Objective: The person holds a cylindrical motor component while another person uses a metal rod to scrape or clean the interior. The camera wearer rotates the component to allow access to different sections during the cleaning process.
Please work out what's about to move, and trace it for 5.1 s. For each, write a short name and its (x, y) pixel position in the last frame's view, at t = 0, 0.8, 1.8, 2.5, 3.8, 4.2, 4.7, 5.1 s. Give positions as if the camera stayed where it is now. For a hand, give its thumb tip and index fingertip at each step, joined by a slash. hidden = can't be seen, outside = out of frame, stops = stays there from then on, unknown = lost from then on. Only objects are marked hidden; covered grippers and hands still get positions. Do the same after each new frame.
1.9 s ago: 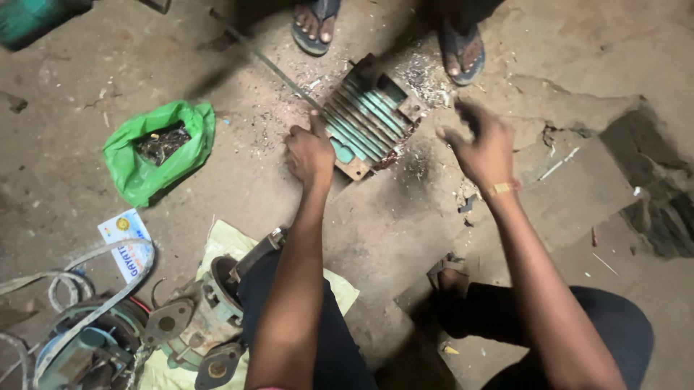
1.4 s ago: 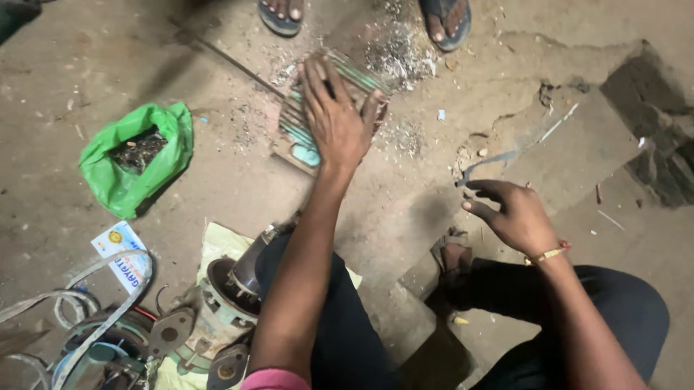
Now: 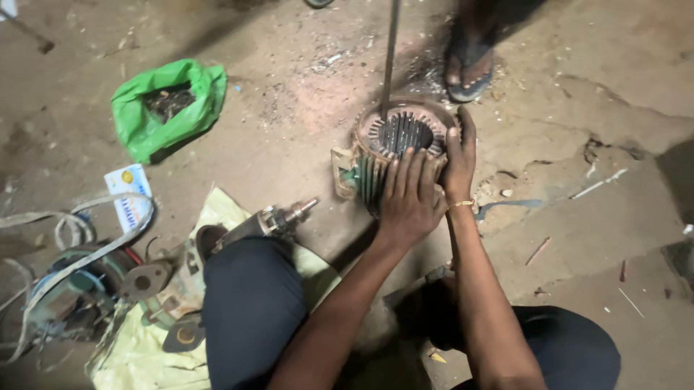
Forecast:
green finned cylindrical motor housing: (399, 155) (428, 178) (424, 204) (433, 211) stops
left hand: (442, 192)/(428, 156) (451, 246)/(461, 215) (374, 242)/(366, 225) (381, 292)/(364, 260) outside outside outside unknown
right hand: (453, 118)/(462, 97) (469, 182)/(482, 149) (460, 211)/(483, 174) (492, 249)/(505, 218) unknown

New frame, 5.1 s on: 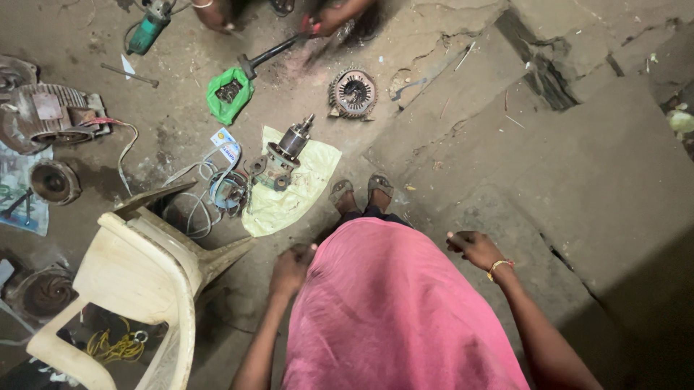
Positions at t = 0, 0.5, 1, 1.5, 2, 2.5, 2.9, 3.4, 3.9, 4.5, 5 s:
left hand: (315, 244)/(312, 249) (350, 274)/(326, 280) (319, 290)/(309, 297) (289, 277)/(286, 276) (292, 276)/(293, 285) (322, 294)/(319, 300) (327, 295)/(328, 288) (327, 291)/(329, 279) (281, 283)/(288, 278) (294, 296)/(294, 296) (365, 113)/(356, 91)
right hand: (445, 231)/(448, 245) (459, 267)/(468, 269) (427, 267)/(452, 273) (405, 301)/(415, 303) (402, 295)/(406, 299) (442, 298)/(434, 294) (447, 283)/(461, 281) (445, 278)/(463, 273) (389, 296)/(407, 292) (370, 311)/(367, 304) (378, 110)/(379, 106)

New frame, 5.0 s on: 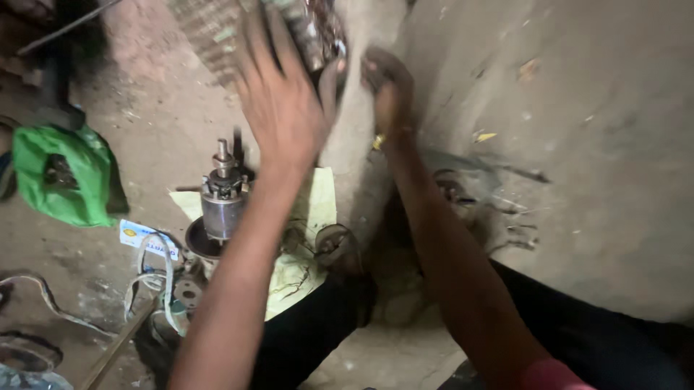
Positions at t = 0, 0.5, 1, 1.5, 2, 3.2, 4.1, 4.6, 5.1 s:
green finned cylindrical motor housing: (260, 32) (237, 55) (228, 118) (206, 155) (280, 84) (304, 49) (295, 53) (277, 66) (255, 101)
left hand: (336, 78)/(276, 31) (312, 53)/outside (309, 62)/outside (331, 74)/outside (307, 72)/outside (305, 80)/outside (308, 83)/outside (310, 83)/outside (317, 82)/outside
right hand: (366, 44)/(364, 30) (314, 76)/(323, 28) (320, 85)/(319, 43) (313, 82)/(318, 55) (309, 73)/(319, 47) (314, 66)/(328, 62) (316, 70)/(329, 72) (316, 68)/(328, 67) (318, 67)/(326, 58)

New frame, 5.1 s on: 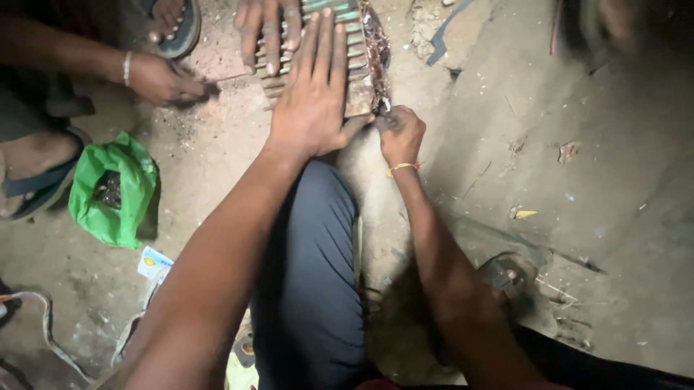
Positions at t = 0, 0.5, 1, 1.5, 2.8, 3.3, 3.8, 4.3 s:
green finned cylindrical motor housing: (323, 56) (344, 61) (367, 57) (361, 50) (364, 51) (366, 61) (364, 51) (373, 50)
left hand: (368, 117)/(330, 23) (383, 122)/(381, 39) (415, 105)/(429, 47) (416, 101)/(430, 34) (433, 93)/(442, 32) (417, 93)/(432, 33) (392, 110)/(405, 37) (387, 70)/outside
right hand: (370, 108)/(378, 102) (386, 114)/(383, 108) (420, 31)/outside (405, 29)/outside (421, 29)/outside (419, 31)/outside (424, 39)/(449, 2) (423, 45)/(452, 13)

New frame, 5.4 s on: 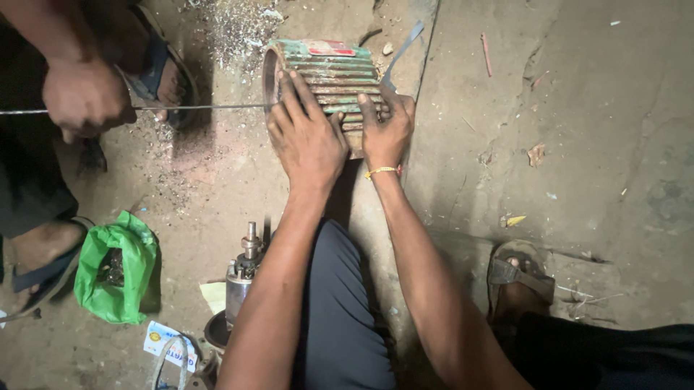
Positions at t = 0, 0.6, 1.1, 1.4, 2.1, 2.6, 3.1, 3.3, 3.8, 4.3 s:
green finned cylindrical motor housing: (325, 97) (324, 98) (321, 99) (321, 99) (322, 98) (321, 98) (317, 99) (315, 99) (304, 102) (302, 100)
left hand: (337, 118)/(290, 74) (333, 117)/(286, 75) (327, 118)/(278, 76) (327, 118)/(279, 77) (329, 118)/(281, 75) (328, 118)/(280, 76) (323, 119)/(275, 77) (321, 119)/(272, 77) (306, 121)/(257, 84) (302, 121)/(255, 84)
right hand: (359, 87)/(379, 75) (355, 90)/(377, 77) (349, 93)/(373, 78) (350, 95)/(372, 79) (351, 94)/(373, 80) (352, 94)/(373, 79) (347, 95)/(369, 79) (345, 96)/(368, 79) (330, 99)/(354, 82) (329, 101)/(351, 83)

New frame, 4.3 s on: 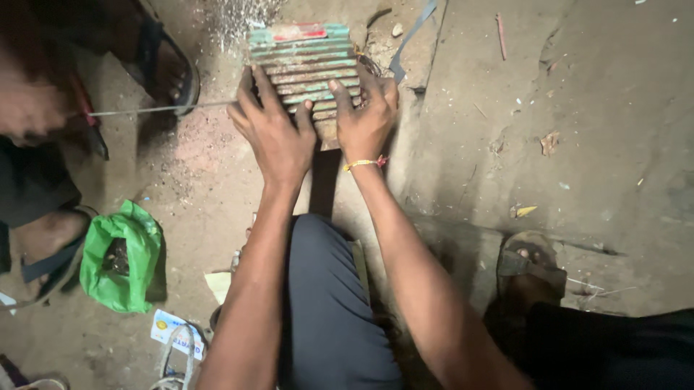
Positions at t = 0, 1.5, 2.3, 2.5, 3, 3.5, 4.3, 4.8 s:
green finned cylindrical motor housing: (305, 83) (328, 77) (325, 74) (325, 74) (323, 75) stops
left hand: (305, 105)/(256, 66) (345, 78)/(280, 72) (347, 77)/(285, 73) stops
right hand: (334, 84)/(357, 64) (369, 72)/(393, 55) (368, 63)/(388, 55) (366, 63)/(386, 56) (375, 75)/(389, 54) (368, 78)/(372, 64) (367, 81)/(367, 77) (368, 78)/(370, 75)

